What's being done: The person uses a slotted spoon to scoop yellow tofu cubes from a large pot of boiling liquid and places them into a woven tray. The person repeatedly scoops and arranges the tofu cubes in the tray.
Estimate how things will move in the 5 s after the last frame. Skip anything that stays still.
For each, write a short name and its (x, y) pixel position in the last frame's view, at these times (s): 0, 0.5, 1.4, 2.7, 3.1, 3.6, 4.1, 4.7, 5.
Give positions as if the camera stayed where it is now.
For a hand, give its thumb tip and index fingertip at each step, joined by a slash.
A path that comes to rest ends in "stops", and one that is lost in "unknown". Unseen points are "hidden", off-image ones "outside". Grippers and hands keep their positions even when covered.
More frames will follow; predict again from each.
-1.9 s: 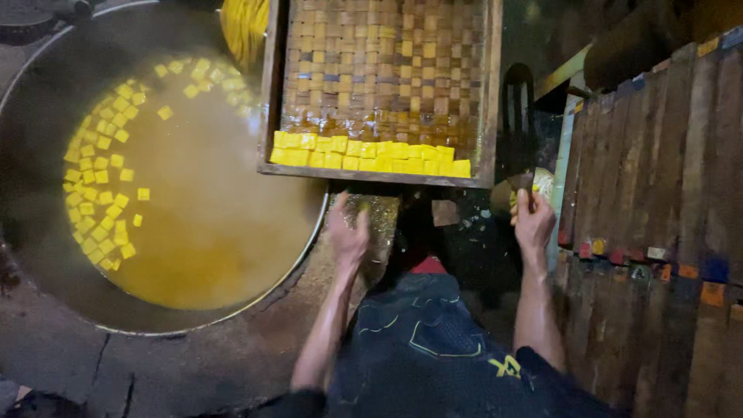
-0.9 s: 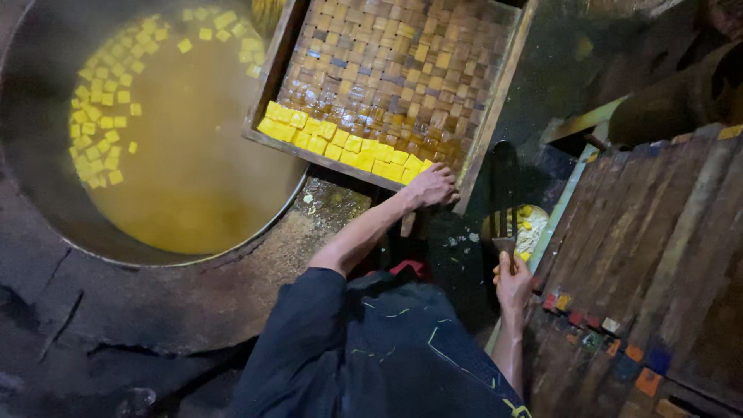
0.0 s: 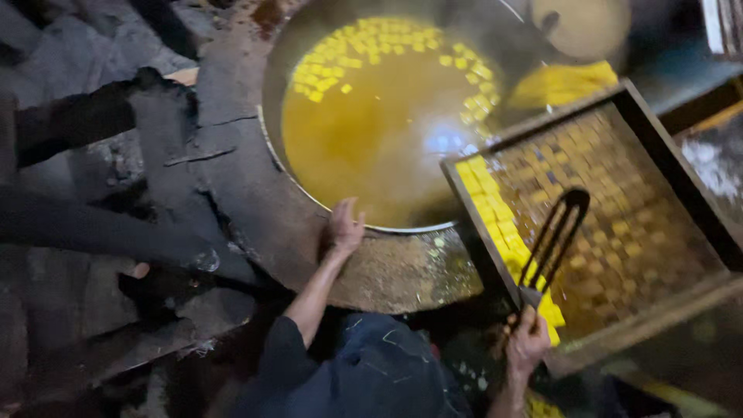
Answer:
black slotted spoon: (549, 255) (360, 144) (323, 113) (441, 90) (543, 204) (531, 212) (559, 258) (533, 199) (549, 161)
row of yellow tofu cubes: hidden hidden (314, 93) (440, 87) (540, 199) (507, 193) stops
left hand: (366, 208)/(358, 193) (341, 205)/(322, 188) (348, 227)/(327, 208) (346, 212)/(326, 191) (347, 210)/(330, 192) (413, 204)/(403, 183) (507, 171)/(519, 162) (436, 189)/(436, 163) (341, 204)/(331, 184)
right hand: (529, 309)/(519, 314) (369, 156)/(377, 175) (341, 130)/(343, 146) (456, 132)/(452, 145) (552, 250)/(559, 254) (535, 256)/(545, 243) (555, 314)/(567, 304) (542, 246)/(549, 237) (535, 222)/(541, 214)

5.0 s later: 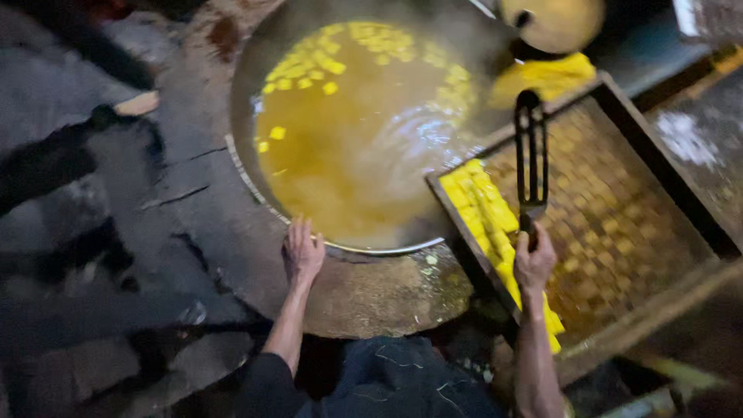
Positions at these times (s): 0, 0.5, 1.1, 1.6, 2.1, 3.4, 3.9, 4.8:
black slotted spoon: (532, 166) (362, 124) (322, 69) (394, 104) (411, 61) (441, 92) (451, 84) (563, 259)
row of yellow tofu cubes: hidden hidden hidden hidden hidden (446, 83) (457, 70) (560, 250)
left hand: (323, 229)/(310, 210) (333, 227)/(314, 211) (343, 261)/(325, 239) (345, 243)/(326, 225) (350, 241)/(324, 215) (342, 241)/(324, 224) (341, 226)/(323, 210) (436, 283)/(432, 272)
right hand: (524, 231)/(529, 220) (367, 132)/(383, 150) (332, 83)/(341, 102) (394, 126)/(393, 142) (402, 66)/(411, 84) (422, 97)/(415, 116) (436, 103)/(429, 116) (586, 313)/(588, 311)

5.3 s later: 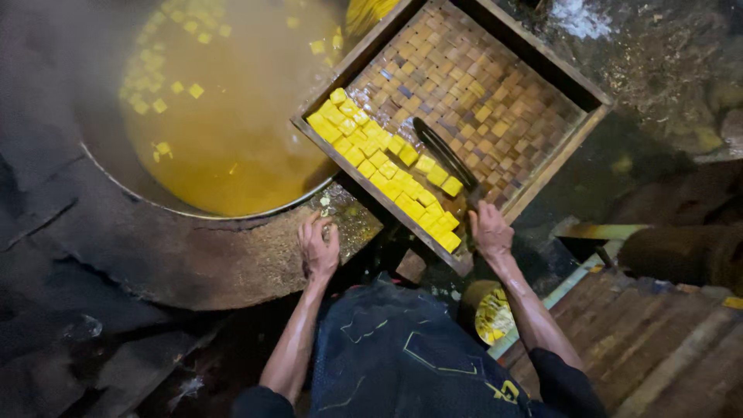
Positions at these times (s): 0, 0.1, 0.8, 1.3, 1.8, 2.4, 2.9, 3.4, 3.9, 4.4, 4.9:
black slotted spoon: (450, 165) (442, 177) (472, 209) (447, 186) (311, 112) (237, 106) (192, 28) (210, 53) (475, 171) (517, 225) (532, 233)
row of yellow tofu cubes: (425, 165) (425, 172) (432, 181) (425, 177) (425, 177) hidden hidden hidden hidden hidden hidden
row of yellow tofu cubes: hidden hidden hidden hidden hidden hidden (194, 25) (215, 41) (468, 158) (472, 213) (469, 216)
left hand: (335, 227)/(330, 219) (342, 221)/(337, 213) (424, 158)/(428, 137) (344, 177)/(343, 159) (221, 216)/(209, 206) (245, 218)/(232, 212) (234, 203)/(224, 194) (249, 213)/(233, 209) (242, 216)/(228, 209) (307, 199)/(301, 186) (466, 217)/(471, 199)
right hand: (468, 213)/(478, 204) (463, 220)/(470, 210) (498, 261)/(505, 252) (474, 229)/(480, 217) (330, 169)/(330, 162) (232, 110)/(246, 127) (194, 41)/(207, 39) (253, 83)/(261, 102) (502, 226)/(510, 225) (538, 276)/(553, 275) (539, 288)/(552, 286)

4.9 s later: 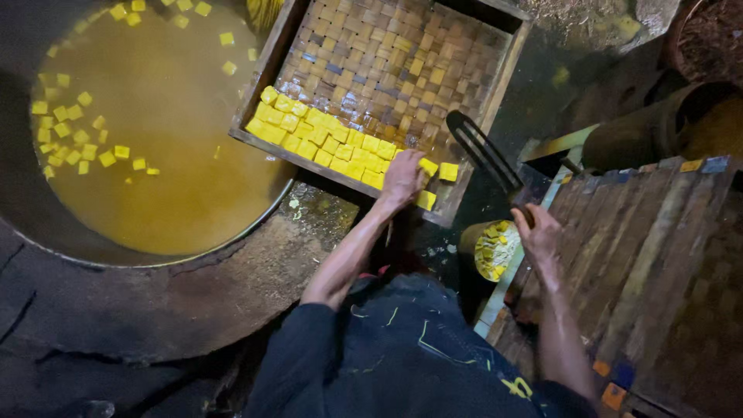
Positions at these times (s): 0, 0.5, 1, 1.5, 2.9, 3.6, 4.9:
black slotted spoon: (490, 163) (515, 195) (514, 199) (510, 192) (176, 140) (82, 131) (182, 113)
row of yellow tofu cubes: hidden hidden hidden hidden hidden (84, 128) (189, 116)
left hand: (426, 169)/(425, 150) (450, 162)/(456, 149) (444, 221)/(435, 209) (424, 145)/(426, 126) (211, 235)/(194, 237) (226, 238)/(205, 239) (211, 239)/(195, 237)
right hand: (512, 210)/(523, 204) (528, 242)/(540, 239) (527, 246)/(536, 245) (525, 241)/(536, 240) (183, 146)/(206, 143) (86, 132)/(111, 138) (192, 137)/(211, 150)

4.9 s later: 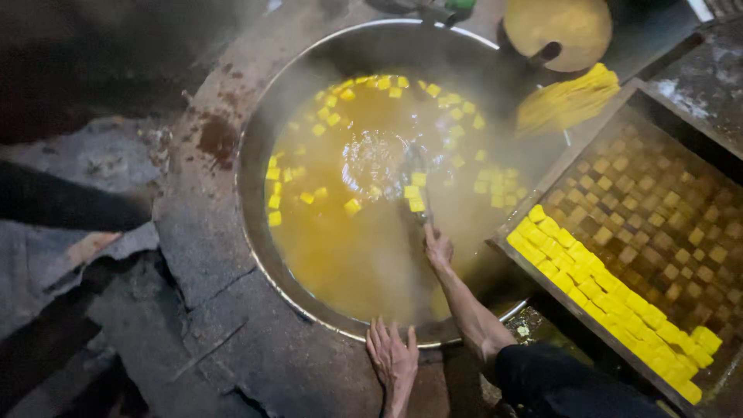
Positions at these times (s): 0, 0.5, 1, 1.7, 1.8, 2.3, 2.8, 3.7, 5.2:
black slotted spoon: (419, 193) (446, 167) (450, 104) (615, 234) (610, 231) (628, 239) (662, 292) (397, 266) (435, 134)
row of yellow tofu cubes: (416, 193) (447, 159) (447, 94) (608, 229) (598, 223) (567, 225) stops
left hand: (410, 329)/(391, 318) (411, 329)/(390, 314) (409, 317)/(389, 304) (403, 323)/(383, 314) (403, 323)/(384, 315) (517, 280)/(510, 266) (576, 257)/(574, 243) (407, 322)/(383, 313) (410, 335)/(394, 328)
right hand: (423, 218)/(424, 232) (452, 208)/(452, 223) (454, 131)/(451, 143) (657, 275)/(660, 274) (646, 272)/(645, 265) (657, 287)/(665, 278) (706, 335)/(714, 329) (417, 279)/(428, 293) (440, 173)/(443, 186)

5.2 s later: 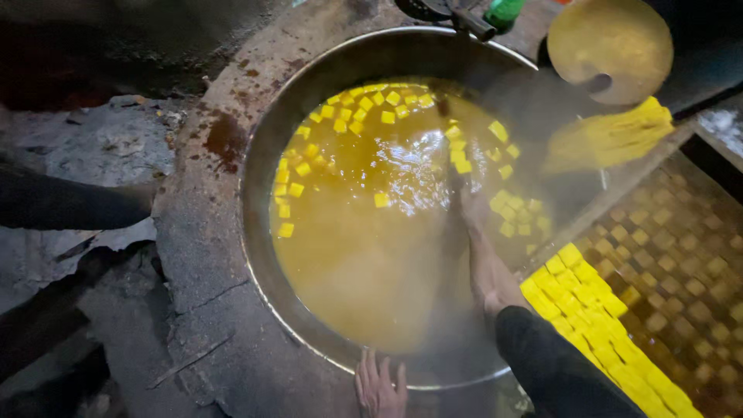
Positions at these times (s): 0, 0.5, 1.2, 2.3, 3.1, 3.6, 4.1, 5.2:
black slotted spoon: (456, 152) (409, 165) (406, 119) (686, 356) (633, 302) (370, 269) (301, 213) outside
row of yellow tofu cubes: (457, 150) (409, 158) (402, 102) (619, 322) (651, 350) (651, 350) hidden hidden
row of yellow tofu cubes: hidden hidden hidden hidden hidden hidden (289, 187) (705, 391)
left hand: (402, 366)/(385, 355) (405, 362)/(386, 348) (405, 356)/(383, 337) (451, 370)/(445, 361) (409, 363)/(395, 352) (408, 363)/(387, 349) (414, 371)/(392, 355) (452, 368)/(438, 359)
right hand: (456, 195)/(457, 208) (417, 187)/(422, 201) (418, 167)/(415, 170) outside/(733, 417) (652, 399)/(646, 379) (384, 283)/(399, 293) (309, 231)/(315, 237) outside

